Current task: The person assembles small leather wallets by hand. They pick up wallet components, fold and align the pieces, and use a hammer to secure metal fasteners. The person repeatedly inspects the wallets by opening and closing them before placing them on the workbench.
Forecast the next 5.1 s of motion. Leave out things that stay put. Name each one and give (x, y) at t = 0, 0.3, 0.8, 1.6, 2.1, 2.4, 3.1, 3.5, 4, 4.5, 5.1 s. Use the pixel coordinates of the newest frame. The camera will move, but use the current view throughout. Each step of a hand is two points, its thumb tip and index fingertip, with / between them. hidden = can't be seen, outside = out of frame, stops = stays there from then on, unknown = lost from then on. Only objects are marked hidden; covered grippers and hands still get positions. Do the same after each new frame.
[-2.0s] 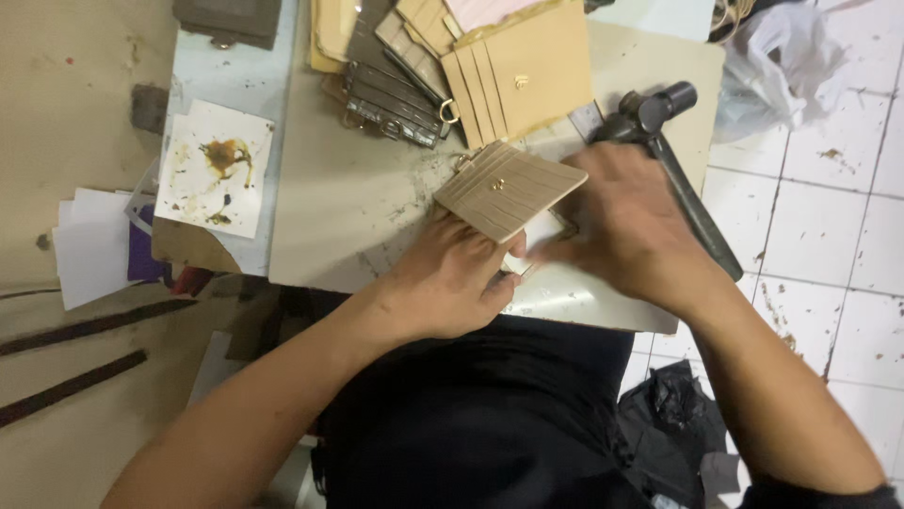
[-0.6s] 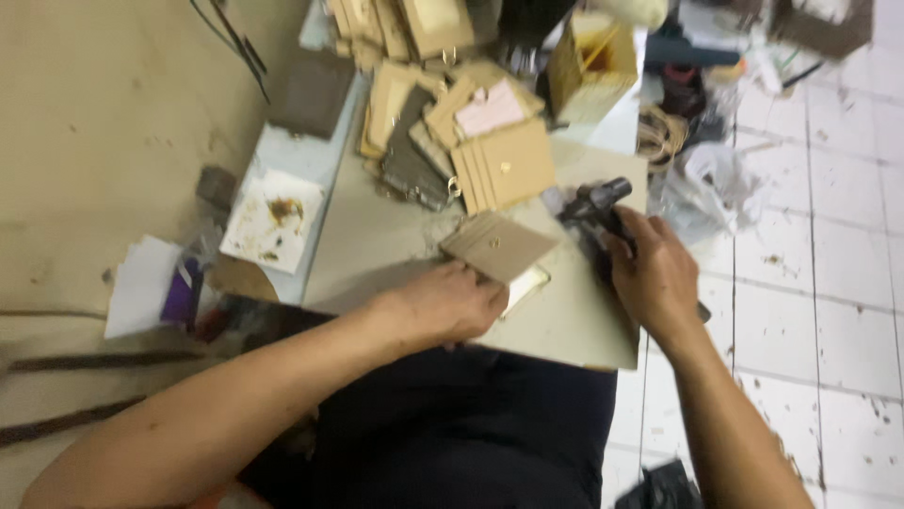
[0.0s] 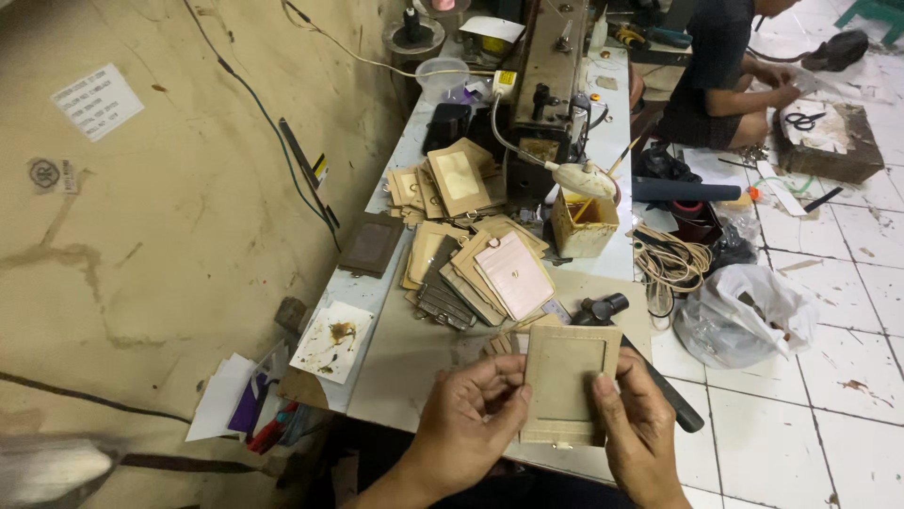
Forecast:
beige leather card wallet: (569, 385) (578, 388) (576, 393) (569, 397) (555, 393) (526, 364) (514, 375) (513, 372) (516, 375) (516, 372) (525, 372)
left hand: (532, 391)/(544, 370) (543, 386)/(536, 335) (541, 391)/(537, 344) (532, 395)/(524, 343) (567, 360)/(567, 347) (541, 403)/(541, 401) (522, 416)/(516, 386) (521, 409)/(509, 402) (523, 419)/(526, 373) (522, 418)/(530, 373) (523, 415)/(528, 363)
right hand: (603, 378)/(583, 368) (601, 381)/(588, 372) (598, 386)/(582, 370) (591, 386)/(576, 378) (571, 387)/(568, 401) (545, 413)/(550, 380) (538, 430)/(553, 429) (539, 432)/(536, 419) (536, 436)/(552, 426) (536, 422)/(542, 421) (543, 435)/(538, 412)

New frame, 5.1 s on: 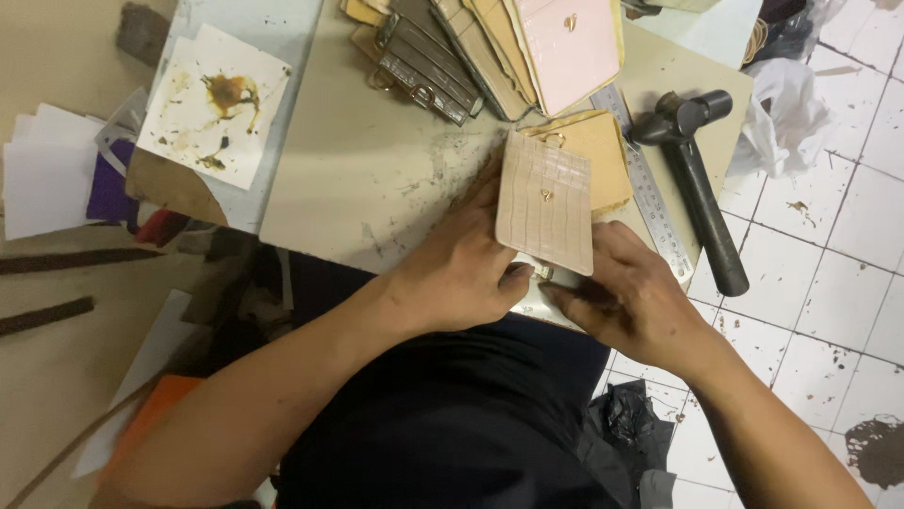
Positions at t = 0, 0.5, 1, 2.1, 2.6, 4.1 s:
left hand: (529, 265)/(554, 195) (533, 264)/(555, 190) (517, 277)/(538, 203) (518, 282)/(549, 218) (516, 283)/(550, 207) (516, 280)/(559, 203)
right hand: (553, 295)/(552, 264) (552, 281)/(554, 262) (528, 292)/(531, 278) (542, 293)/(524, 258) (542, 281)/(530, 274) (669, 207)/(698, 190)

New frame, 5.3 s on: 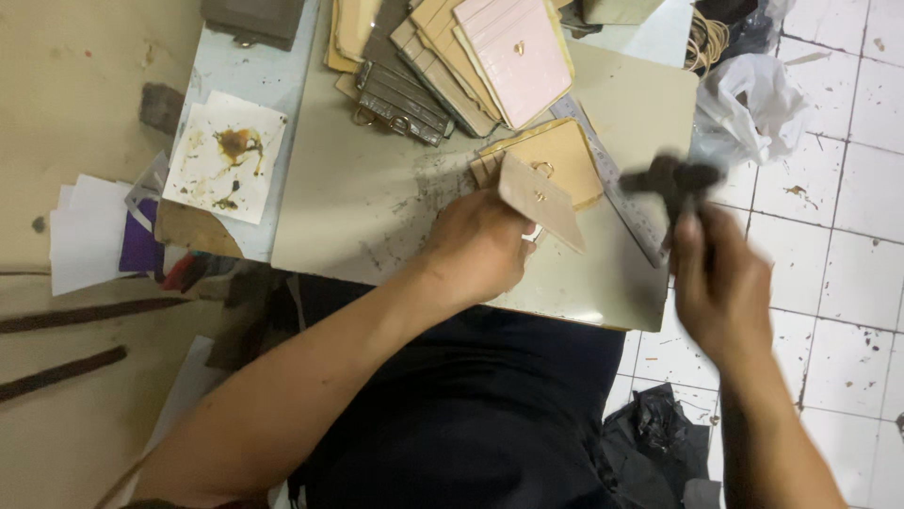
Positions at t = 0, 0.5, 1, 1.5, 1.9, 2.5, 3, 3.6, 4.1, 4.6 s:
beige leather card wallet: (540, 204) (540, 206) (541, 205) (533, 209) (517, 210) (667, 131) outside outside outside outside
black hammer: (688, 233) (579, 294) (568, 329) (602, 299) (680, 206) (875, 82) stops
left hand: (528, 241)/(527, 226) (514, 217)/(522, 228) (520, 216)/(525, 227) (522, 221)/(511, 228) (496, 286)/(511, 268) outside unknown
right hand: (689, 226)/(682, 225) (571, 302)/(562, 259) (571, 337)/(562, 286) (590, 308)/(581, 272) (654, 201)/(668, 162) (711, 83)/outside outside outside outside outside

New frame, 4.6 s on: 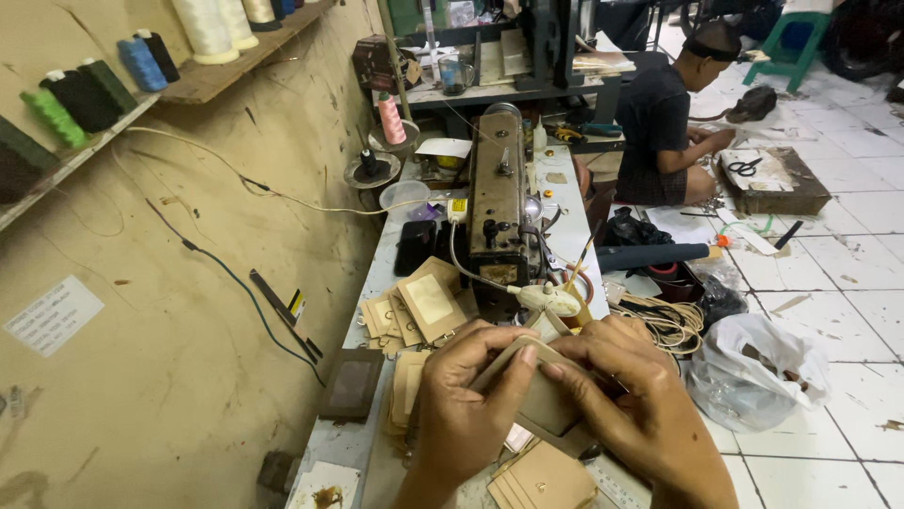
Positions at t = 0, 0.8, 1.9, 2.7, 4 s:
beige leather card wallet: (537, 390) (541, 291) (605, 295) (619, 293) (613, 299)
left hand: (528, 347)/(537, 342) (491, 328)/(473, 308) (551, 348)/(521, 331) (555, 345)/(538, 343) (547, 342)/(562, 346)
right hand: (551, 373)/(547, 359) (601, 302)/(616, 269) (645, 297)/(681, 265) (658, 295)/(700, 261) (647, 280)/(670, 241)

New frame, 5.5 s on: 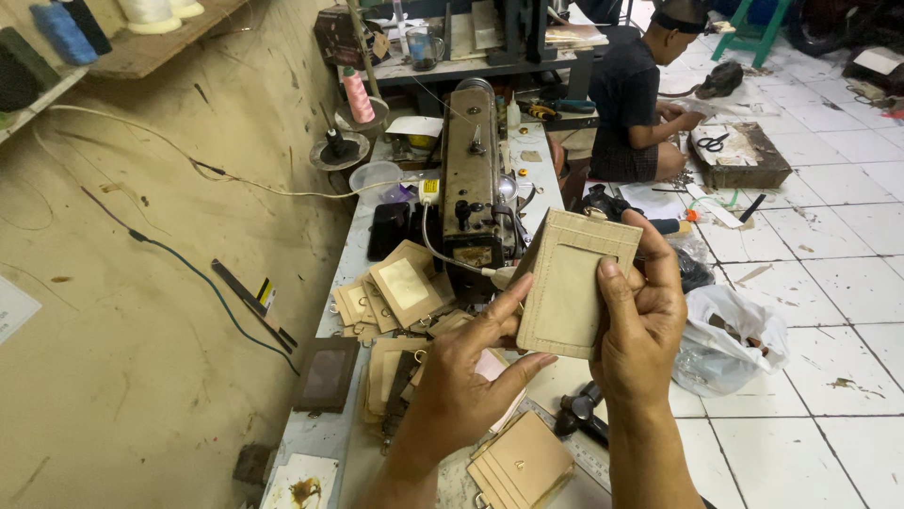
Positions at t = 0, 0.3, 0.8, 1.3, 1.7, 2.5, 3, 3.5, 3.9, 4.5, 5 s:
beige leather card wallet: (576, 284) (581, 284) (582, 286) (588, 267) (570, 266) (568, 270) (557, 272) (550, 273) (561, 267) (478, 304) (477, 318)
left hand: (554, 361)/(527, 274) (528, 355)/(524, 294) (526, 356)/(531, 312) (525, 325)/(494, 284) (510, 321)/(484, 294) (501, 317)/(482, 294) (479, 304)/(474, 296) (478, 305)/(473, 301) (481, 305)/(448, 257) (448, 298)/(447, 277) (476, 310)/(428, 248)
right hand: (608, 264)/(632, 218) (614, 265)/(638, 218) (614, 265)/(637, 218) (627, 270)/(668, 250) (608, 275)/(651, 254) (607, 278)/(649, 253) (589, 282)/(631, 258) (582, 284)/(624, 259) (593, 277)/(625, 247) (519, 302)/(526, 257) (529, 300)/(523, 298)

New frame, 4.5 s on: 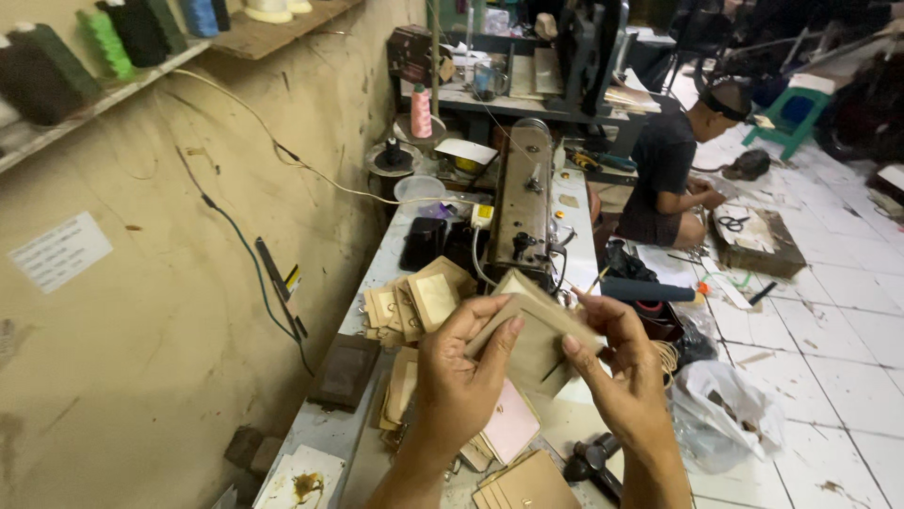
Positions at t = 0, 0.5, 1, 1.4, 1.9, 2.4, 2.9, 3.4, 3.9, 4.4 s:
beige leather card wallet: (534, 336) (537, 351) (551, 372) (557, 380) (571, 372) (566, 370) (557, 385) (536, 364) (519, 346) (538, 383)
left hand: (516, 325)/(517, 306) (545, 343)/(500, 274) (566, 356)/(570, 331) (571, 361)/(570, 337) (548, 344)/(544, 323) (551, 343)/(543, 317) (537, 332)/(539, 319) (494, 312)/(496, 299) (468, 299)/(475, 290) (518, 334)/(521, 324)
right hand: (569, 342)/(581, 300) (589, 344)/(583, 340) (596, 357)/(600, 335) (605, 353)/(599, 345) (625, 342)/(616, 329) (617, 338)/(616, 326) (611, 336)/(590, 336) (598, 337)/(577, 316) (554, 360)/(551, 340) (559, 374)/(551, 356)

